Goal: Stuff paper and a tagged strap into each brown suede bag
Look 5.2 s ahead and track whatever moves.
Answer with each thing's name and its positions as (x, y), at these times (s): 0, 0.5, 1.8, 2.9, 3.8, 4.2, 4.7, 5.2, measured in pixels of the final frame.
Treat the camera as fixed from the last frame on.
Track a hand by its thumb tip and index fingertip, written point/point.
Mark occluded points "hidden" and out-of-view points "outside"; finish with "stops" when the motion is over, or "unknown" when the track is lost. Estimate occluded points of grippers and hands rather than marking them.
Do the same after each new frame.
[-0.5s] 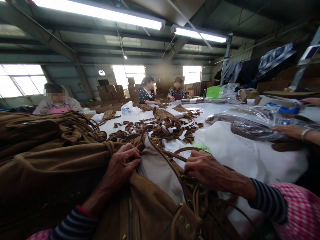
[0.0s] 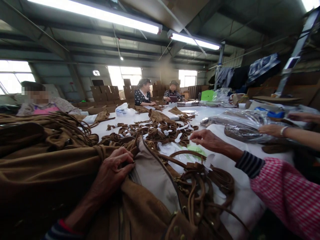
brown suede bag with grey lining: (142, 203) (142, 197) (144, 207) (144, 207) (145, 209) stops
coiled brown strap with white tag: (218, 179) (219, 177) (214, 185) (215, 181) (222, 195) (222, 195) (205, 180) (206, 178)
right hand: (193, 143)/(190, 144) (204, 157)/(203, 157) (189, 165)/(193, 166) (194, 165)/(199, 166) (221, 162)/(222, 164) (204, 173)/(204, 175) (189, 161)/(191, 160) (203, 158)/(204, 161)

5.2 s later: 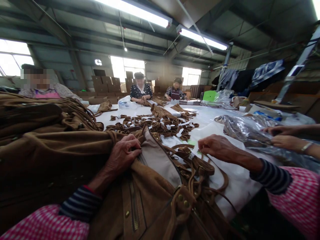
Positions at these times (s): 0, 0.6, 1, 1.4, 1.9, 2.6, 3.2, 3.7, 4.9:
right hand: (203, 150)/(204, 152) (185, 154)/(185, 156) (183, 152)/(182, 153) (181, 152)/(181, 152) unknown

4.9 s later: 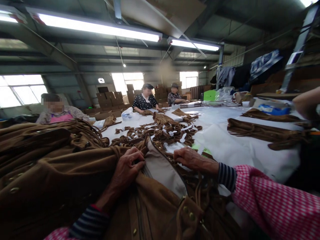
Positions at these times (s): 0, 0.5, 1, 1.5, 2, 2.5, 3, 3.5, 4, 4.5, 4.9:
brown suede bag with grey lining: (156, 198) (153, 198) (154, 198) (154, 198) (156, 199) (161, 198) (162, 202) (160, 205) (159, 205) (161, 204) (161, 202)
thin brown suede strip: hidden hidden hidden hidden (174, 161) (178, 157) (145, 162) (142, 161) (144, 160) hidden hidden
right hand: (178, 159)/(176, 163) (181, 159)/(175, 161) (178, 162)/(172, 162) (176, 160)/(171, 162) (177, 164)/(175, 163) (175, 152)/(180, 151) (152, 166)/(153, 170) (146, 170)/(144, 161) (148, 169)/(145, 160) (148, 168)/(146, 163) (148, 168)/(144, 164)

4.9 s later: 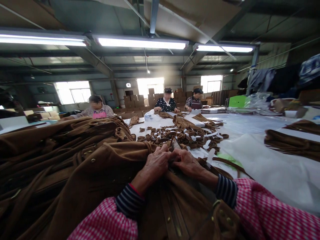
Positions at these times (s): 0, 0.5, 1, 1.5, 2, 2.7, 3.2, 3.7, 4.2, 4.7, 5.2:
brown suede bag with grey lining: (186, 200) (186, 202) (187, 202) (189, 202) (188, 202) (187, 207) (187, 204) (187, 205) (188, 207) (189, 203) (188, 201)
thin brown suede strip: hidden hidden hidden hidden hidden (181, 155) (180, 158) (179, 155) (192, 171) (182, 162) (179, 159)
left hand: (167, 161)/(171, 161) (163, 162)/(169, 162) (165, 163)/(171, 162) (165, 164)/(172, 164) (167, 162)/(169, 165) (174, 167)/(174, 171) (177, 170)/(176, 173) (177, 176)/(183, 177) (177, 176)/(184, 176) (179, 162)/(177, 163) (178, 159)/(179, 158)
right hand: (174, 165)/(170, 161) (174, 164)/(174, 165) (174, 164)/(172, 166) (174, 165)/(173, 168) (173, 161)/(172, 162) (183, 144)/(180, 148) (181, 145)/(180, 150) (183, 143)/(180, 148) (197, 175)/(197, 174) (184, 159)/(185, 162) (180, 156)/(177, 156)

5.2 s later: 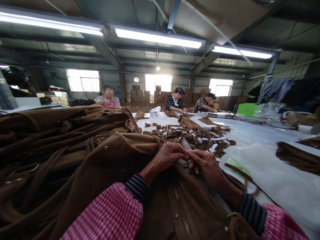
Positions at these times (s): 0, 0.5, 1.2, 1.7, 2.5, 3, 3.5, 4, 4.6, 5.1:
brown suede bag with grey lining: (195, 199) (186, 189) (182, 185) (181, 184) (188, 191) (192, 199) (192, 199) (201, 213) (204, 210) (199, 210)
bundled brown strap with white tag: hidden hidden hidden hidden hidden (222, 166) (222, 166) (212, 166) (201, 156) hidden
left hand: (188, 157)/(189, 156) (187, 158)/(187, 158) (186, 159)/(185, 158) (187, 157)/(185, 158) (186, 158)/(187, 160) (186, 159)/(186, 161) (184, 158)/(184, 159) (189, 191)/(199, 191) (190, 150)/(188, 160) (190, 151)/(194, 157)
right hand: (190, 154)/(186, 154) (188, 156)/(185, 159) (188, 157)/(185, 159) (186, 157)/(185, 163) (188, 156)/(188, 158) (189, 157)/(189, 159) (187, 156)/(188, 161) (215, 171)/(209, 161) (201, 160)/(198, 158) (184, 178)/(184, 178)

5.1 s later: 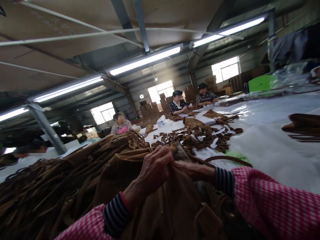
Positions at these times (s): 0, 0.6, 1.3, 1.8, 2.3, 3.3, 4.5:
brown suede bag with grey lining: (180, 205) (185, 194) (183, 182) (173, 173) (172, 179) (172, 187) (182, 191)
left hand: (167, 159)/(171, 163) (179, 168)/(176, 155) (173, 153)/(169, 154) (174, 153)/(169, 158) (170, 147)/(171, 152) (143, 96)/(148, 104) (173, 136)/(171, 132)
right hand: (173, 181)/(173, 181) (179, 163)/(178, 155) (192, 169)/(190, 169) (175, 160)/(175, 164) (178, 162)/(178, 165) (162, 168)/(161, 167) (209, 163)/(206, 163)

